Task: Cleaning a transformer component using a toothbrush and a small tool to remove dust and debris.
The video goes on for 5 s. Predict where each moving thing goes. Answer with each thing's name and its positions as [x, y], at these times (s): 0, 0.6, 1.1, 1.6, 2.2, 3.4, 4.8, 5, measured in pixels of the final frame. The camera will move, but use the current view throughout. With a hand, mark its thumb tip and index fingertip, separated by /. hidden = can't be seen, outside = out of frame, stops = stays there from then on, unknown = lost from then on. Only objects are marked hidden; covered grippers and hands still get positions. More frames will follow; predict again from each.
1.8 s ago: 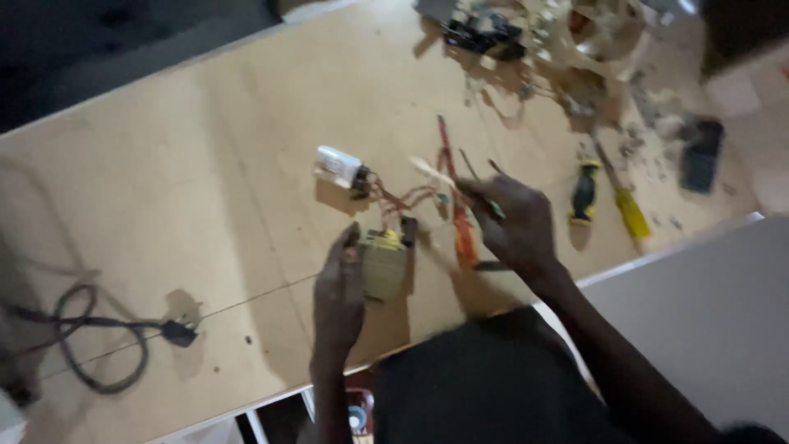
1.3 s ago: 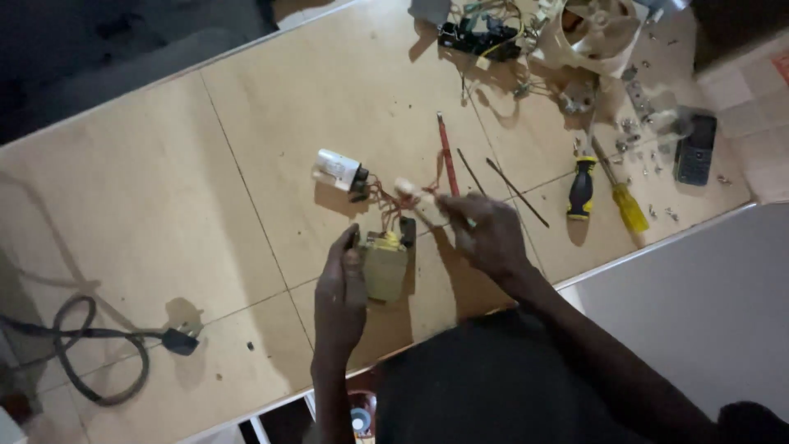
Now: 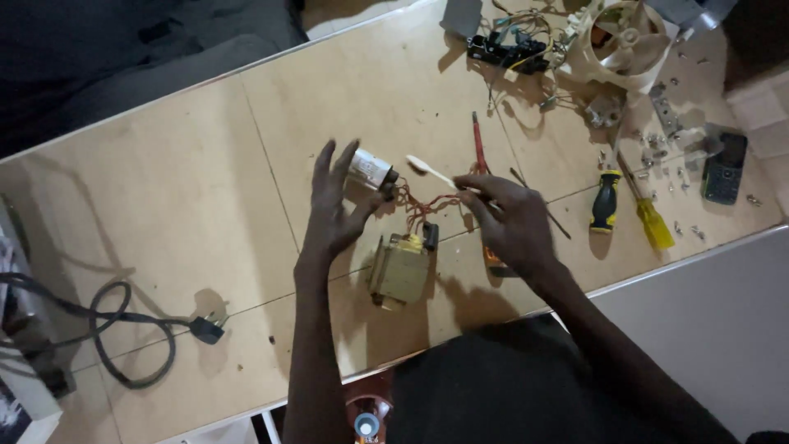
white toothbrush: [454, 184] [434, 207] [460, 211] [433, 204] [442, 205] [488, 219] [438, 233] [450, 216]
left hand: [384, 197]/[354, 145] [391, 184]/[365, 140] stops
right hand: [461, 192]/[455, 179] [439, 213]/[433, 204] [478, 231]/[467, 218] [442, 205]/[440, 207] [478, 225]/[447, 199] [500, 234]/[489, 221] [446, 242]/[440, 235] [460, 229]/[456, 225]

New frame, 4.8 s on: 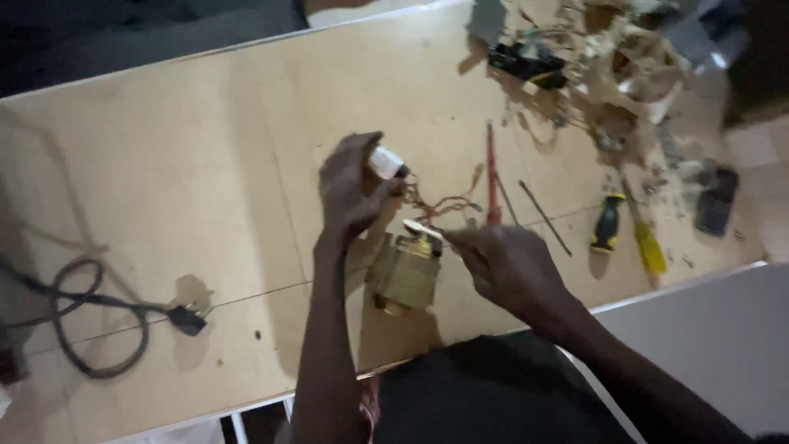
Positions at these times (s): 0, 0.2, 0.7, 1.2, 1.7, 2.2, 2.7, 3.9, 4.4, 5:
white toothbrush: [449, 241] [461, 224] [455, 245] [454, 234] [459, 230] [497, 245] [480, 260] [465, 299] [437, 311] [531, 264]
left hand: [401, 183]/[380, 134] [403, 183]/[379, 132] [400, 180]/[380, 130] [405, 181]/[384, 135] [403, 180]/[384, 133] [402, 178]/[384, 130] [408, 181]/[389, 133] [387, 237]/[371, 181] [323, 279]/[394, 250] [345, 269]/[397, 234]
right hand: [458, 250]/[450, 243] [472, 238]/[466, 234] [468, 249]/[455, 238] [459, 254]/[453, 235] [467, 245]/[459, 233] [511, 255]/[496, 242] [493, 274]/[483, 258] [486, 317]/[470, 301] [451, 319]/[441, 309] [514, 303]/[508, 299]

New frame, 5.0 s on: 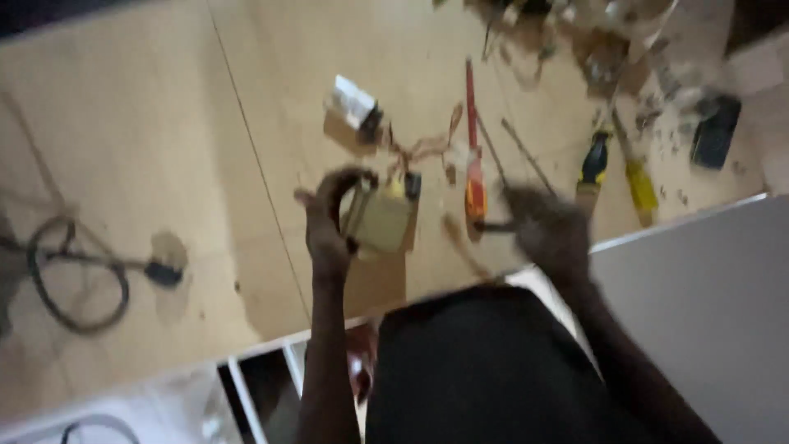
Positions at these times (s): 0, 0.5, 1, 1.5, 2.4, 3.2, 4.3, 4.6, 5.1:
white toothbrush: [503, 194] [420, 234] [414, 235] [439, 233] [396, 222] [427, 252] [457, 214] [450, 215] [383, 254]
olive metal transformer: [380, 217] [377, 217] [382, 216] [388, 209] [395, 205] [391, 207] [392, 212] [360, 225] [348, 231]
silver capacitor with red wires: [354, 104] [354, 104] [354, 104] [311, 99] [308, 113] [308, 113] [308, 113] [309, 113] [299, 111]
left hand: [302, 204]/[364, 172] [290, 196]/[364, 169] [304, 196]/[367, 170] [297, 206]/[345, 179] [314, 176]/[355, 171] [340, 206]/[347, 186] [359, 197]/[382, 213] [316, 213]/[334, 221] [296, 221]/[328, 227]
right hand: [485, 236]/[479, 233] [432, 243]/[423, 242] [428, 245]/[419, 240] [464, 254]/[443, 219] [406, 244]/[387, 227] [452, 284]/[446, 277] [459, 229]/[448, 212] [455, 227]/[445, 215] [395, 281]/[380, 267]

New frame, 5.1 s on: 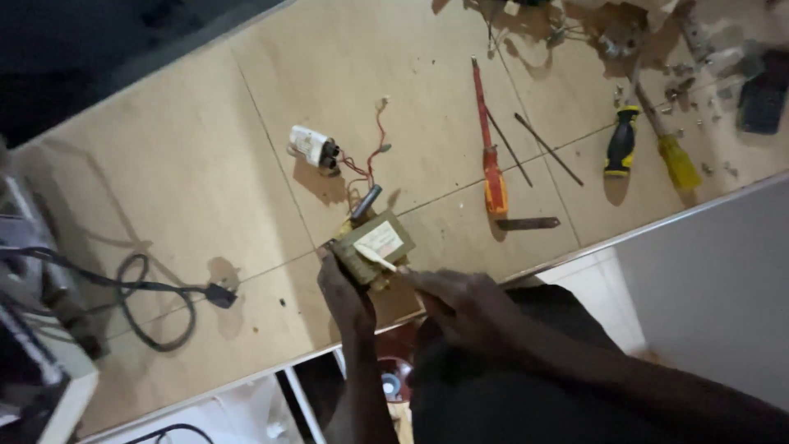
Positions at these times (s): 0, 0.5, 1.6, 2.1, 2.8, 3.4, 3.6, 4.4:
white toothbrush: [399, 270] [466, 210] [379, 275] [404, 246] [427, 271] [458, 264] [390, 274] [525, 229]
olive metal transformer: [372, 248] [366, 257] [372, 242] [366, 245] [375, 246] [376, 244] [372, 248] [389, 232]
silver capacitor with red wires: [313, 147] [304, 155] [304, 155] [304, 155] [304, 155] [304, 155] [304, 155] [351, 144]
left hand: [321, 245]/[352, 247] [315, 249]/[348, 253] [321, 240]/[341, 240] [348, 259]/[327, 245] [366, 281]/[329, 248] [347, 249]/[331, 239] [360, 269]/[328, 247] [359, 187]/[368, 214]
right hand: [412, 294]/[398, 282] [475, 234]/[464, 215] [396, 300]/[381, 285] [413, 273]/[404, 259] [444, 296]/[426, 273] [469, 283]/[453, 267] [407, 287]/[392, 278] [537, 244]/[525, 225]

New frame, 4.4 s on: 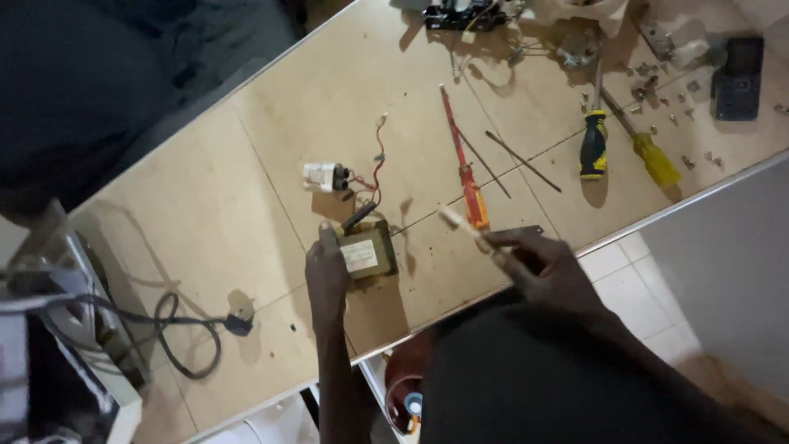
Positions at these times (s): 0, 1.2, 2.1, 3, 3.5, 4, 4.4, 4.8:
white toothbrush: [481, 239] [408, 258] [404, 266] [423, 274] [424, 270] [423, 271] [417, 252] [423, 269]
olive metal transformer: [365, 253] [362, 255] [366, 259] [354, 258] [366, 249] [369, 253] [372, 252] [340, 256]
silver capacitor with red wires: [324, 178] [325, 175] [328, 177] [384, 181] [384, 172] [384, 172] [384, 172] [334, 157]
left hand: [329, 216]/[347, 238] [328, 240]/[334, 240] [320, 232]/[330, 248] [335, 212]/[339, 233] [330, 215]/[346, 223] [332, 218]/[339, 229] [338, 221]/[347, 232] [290, 231]/[294, 227]
right hand: [494, 252]/[480, 235] [415, 276]/[398, 249] [405, 295]/[400, 259] [427, 284]/[425, 285] [431, 286]/[420, 264] [420, 283]/[417, 278] [407, 250]/[419, 255] [431, 270]/[433, 276]

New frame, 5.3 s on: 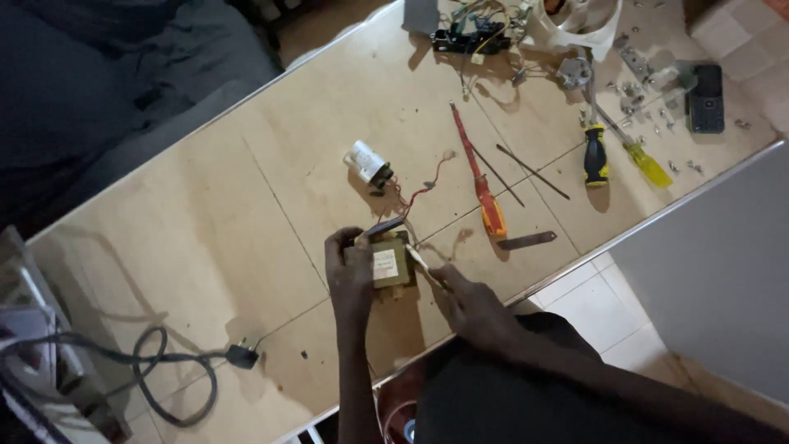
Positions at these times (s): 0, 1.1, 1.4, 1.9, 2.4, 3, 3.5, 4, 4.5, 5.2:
white toothbrush: [433, 274] [433, 260] [401, 231] [434, 247] [455, 249] [423, 248] [428, 340] [429, 289] [421, 254] [441, 287]
olive metal transformer: [386, 263] [381, 253] [379, 253] [375, 252] [372, 250] [381, 244] [376, 251] [366, 258] stops
silver capacitor with red wires: [369, 164] [334, 163] [331, 163] [290, 187] [280, 194] [279, 201] [279, 201] [271, 209] stops
left hand: [366, 238]/[358, 232] [350, 239]/[342, 242] [345, 251]/[340, 251] [349, 248]/[341, 259] [344, 245]/[340, 265] [353, 239]/[353, 260] [347, 250]/[345, 264] [361, 266]/[336, 263] stops
right hand: [445, 296]/[427, 274] [459, 283]/[429, 257] [413, 235]/[395, 224] [455, 274]/[434, 255] [469, 253]/[452, 243] [434, 276]/[419, 251] [420, 333]/[418, 315] [431, 315]/[433, 302] [433, 252]/[420, 266] [442, 286]/[443, 293]

